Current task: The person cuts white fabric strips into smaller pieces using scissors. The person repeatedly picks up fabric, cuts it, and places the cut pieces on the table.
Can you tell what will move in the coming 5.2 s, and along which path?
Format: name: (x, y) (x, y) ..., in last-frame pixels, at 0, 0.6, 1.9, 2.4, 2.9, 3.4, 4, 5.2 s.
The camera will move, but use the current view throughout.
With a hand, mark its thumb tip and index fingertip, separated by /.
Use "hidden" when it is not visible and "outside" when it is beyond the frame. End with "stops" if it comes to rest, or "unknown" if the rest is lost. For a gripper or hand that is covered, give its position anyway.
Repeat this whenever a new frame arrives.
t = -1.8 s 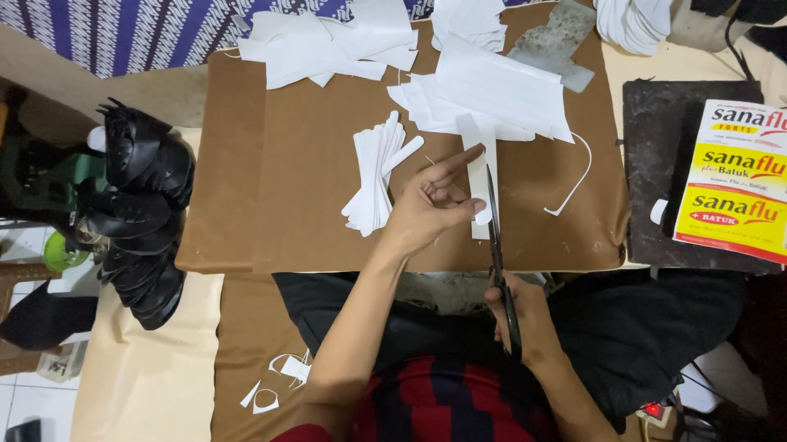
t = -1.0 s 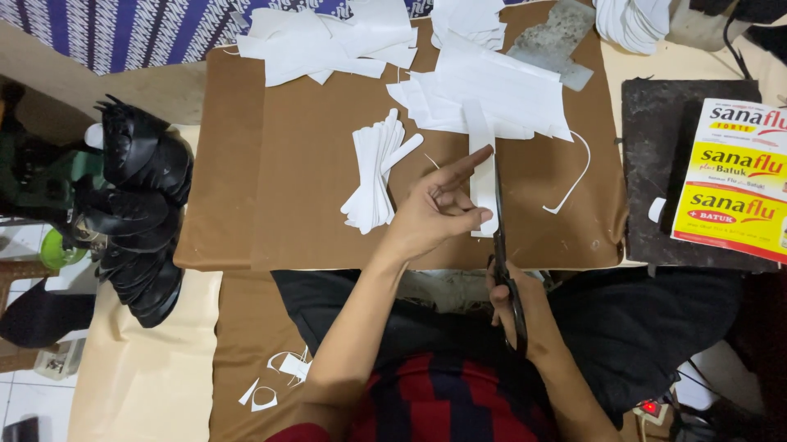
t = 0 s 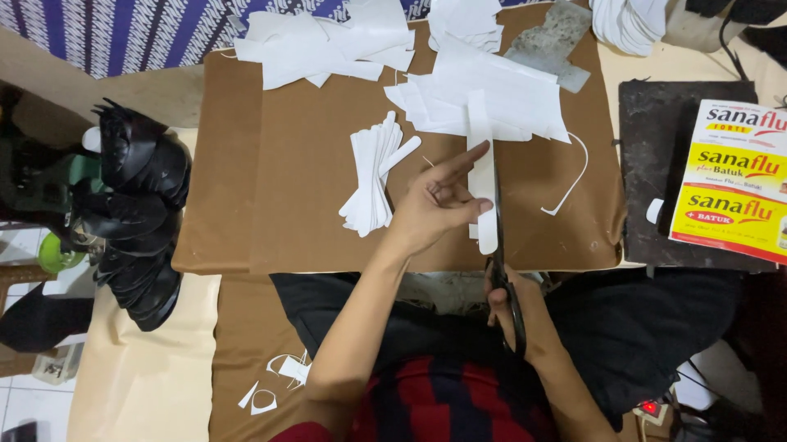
narrow white fabric strip with rounded end: (483, 172) (482, 174) (484, 198) (492, 219) (495, 227) (495, 232) (486, 243) (472, 207)
left hand: (489, 208)/(478, 156) (491, 212)/(481, 160) (484, 188)/(474, 140) (495, 212)/(490, 152) (496, 222)/(493, 165) (503, 210)/(481, 148) (498, 197)/(489, 201) (489, 213)/(487, 215)
right hand: (496, 291)/(482, 296) (484, 284)/(491, 306) (488, 289)/(488, 305) (488, 274)/(489, 291) (496, 276)/(491, 290) (492, 273)/(496, 295) (504, 284)/(485, 290) (506, 297)/(484, 295)

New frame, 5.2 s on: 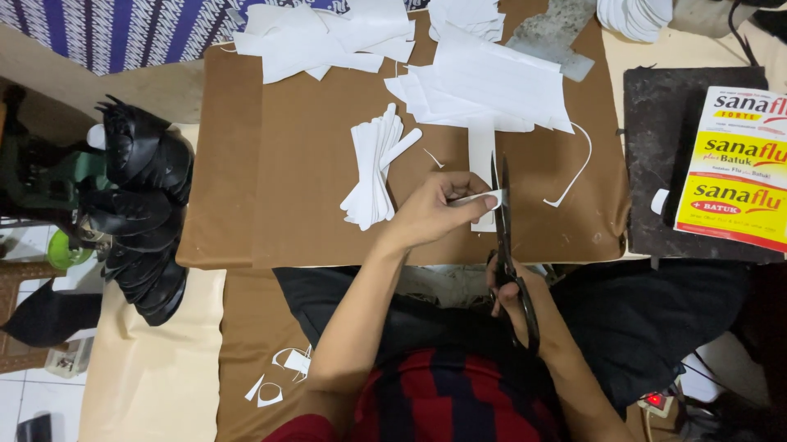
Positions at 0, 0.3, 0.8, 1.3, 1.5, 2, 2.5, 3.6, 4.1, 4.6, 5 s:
large black scissors: (504, 250) (503, 252) (516, 262) (535, 209) (527, 211) (545, 202) (546, 212) (505, 291) (500, 278) stops
narrow white fabric strip with rounded end: (473, 199) (464, 198) (451, 199) (383, 186) (371, 153) hidden hidden hidden hidden hidden hidden
wide white fabric strip: (482, 169) (482, 169) (482, 169) (482, 169) (482, 169) (482, 169) (476, 187) hidden (538, 323) (515, 300) (497, 271)
left hand: (490, 204)/(488, 206) (483, 212)/(481, 211) (472, 218)/(461, 216) (391, 161)/(393, 154) (372, 138)/(360, 140) (473, 173)/(452, 180) (483, 199)/(468, 199) (472, 205)/(467, 153) (484, 225)/(477, 171) (483, 220)/(476, 170) (473, 215)/(465, 168)
right hand: (507, 289)/(486, 287) (515, 291)/(492, 301) (516, 291)/(534, 314) (529, 229)/(545, 231) (518, 227)/(542, 221) (525, 218)/(544, 218) (523, 221)/(534, 233) (494, 328)/(485, 304) (499, 316)/(487, 308) (538, 317)/(479, 313) (506, 334)/(489, 312)

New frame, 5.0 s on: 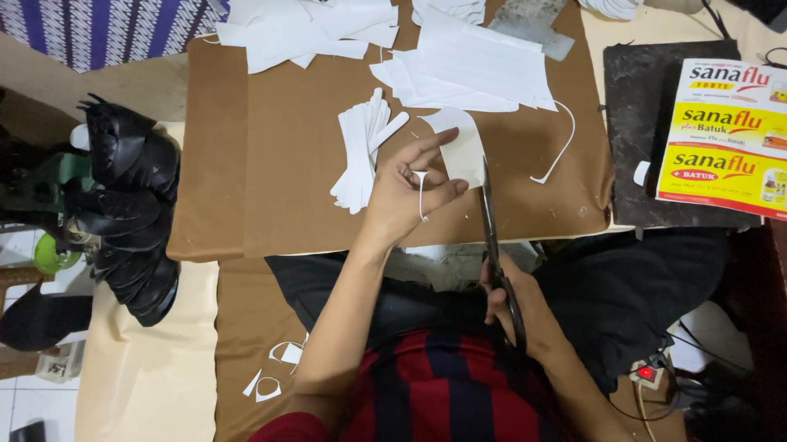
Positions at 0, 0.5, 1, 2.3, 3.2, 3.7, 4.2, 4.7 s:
wide white fabric strip: (460, 142) (449, 124) (465, 144) (467, 150) (468, 151) (469, 154) (459, 146) (466, 156)
left hand: (460, 189)/(450, 143) (453, 174)/(449, 126) (466, 196)/(456, 147) (468, 198)/(459, 147) (476, 199)/(468, 150) (478, 204)/(468, 149) (462, 182)/(455, 133) (472, 202)/(464, 150)
right hand: (496, 300)/(480, 285) (488, 296)/(477, 287) (495, 299)/(472, 289) (483, 279)/(478, 297) (470, 284)/(478, 297) (483, 288)/(482, 300) (479, 289)/(481, 303) (484, 291)/(478, 297)

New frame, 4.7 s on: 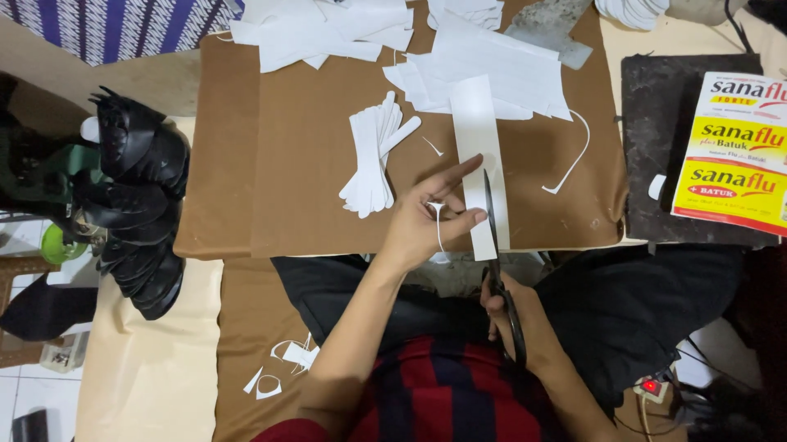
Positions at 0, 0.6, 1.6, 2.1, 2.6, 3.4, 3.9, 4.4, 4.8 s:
large black scissors: (496, 264) (493, 270) (495, 267) (497, 250) (498, 244) (497, 233) (501, 218) (506, 208) (507, 209)
wide white fabric strip: (480, 166) (475, 172) (482, 196) (485, 207) (486, 213) (484, 217) (473, 217) (477, 158) (471, 157)
left hand: (485, 213)/(478, 160) (471, 187)/(463, 136) (479, 194)/(469, 139) (486, 204)/(475, 151) (487, 203)/(478, 151) (482, 161)/(472, 170) (485, 168)/(477, 175) (483, 151)/(481, 155) (487, 166)/(482, 164)
right hand: (493, 303)/(485, 307) (485, 301)/(487, 314) (483, 298)/(484, 311) (487, 282)/(477, 282) (485, 273)/(478, 273) (482, 261)/(478, 269) (497, 246)/(487, 256) (506, 233)/(497, 254) (500, 245)/(495, 251)

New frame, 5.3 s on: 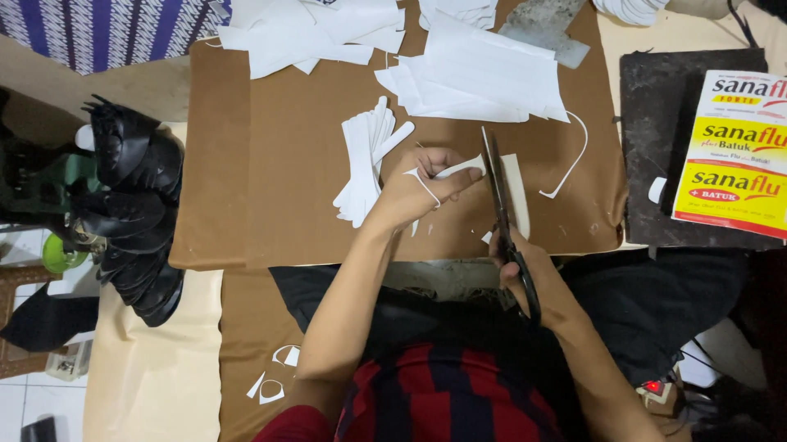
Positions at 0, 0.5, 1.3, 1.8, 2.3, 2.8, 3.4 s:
large black scissors: (503, 225) (502, 224) (504, 227) (523, 217) (499, 221) (499, 222) (497, 232)
wide white fabric strip: (460, 168) (465, 170) (462, 171) (477, 159) (470, 141) (468, 155) (471, 146)
narrow rectangular white fabric offcut: (516, 196) (540, 202) stops
left hand: (476, 177)/(471, 176) (487, 178)/(475, 184) (483, 184)/(476, 182) (426, 163)/(449, 115) (486, 155)/(473, 144) (488, 167)/(472, 154) (480, 167)/(467, 142)
right hand: (510, 264)/(492, 261) (505, 265)/(478, 233) (507, 264)/(498, 274) (520, 235)/(514, 264) (502, 237)/(489, 263) (496, 240)/(479, 251) (494, 250)/(484, 272)

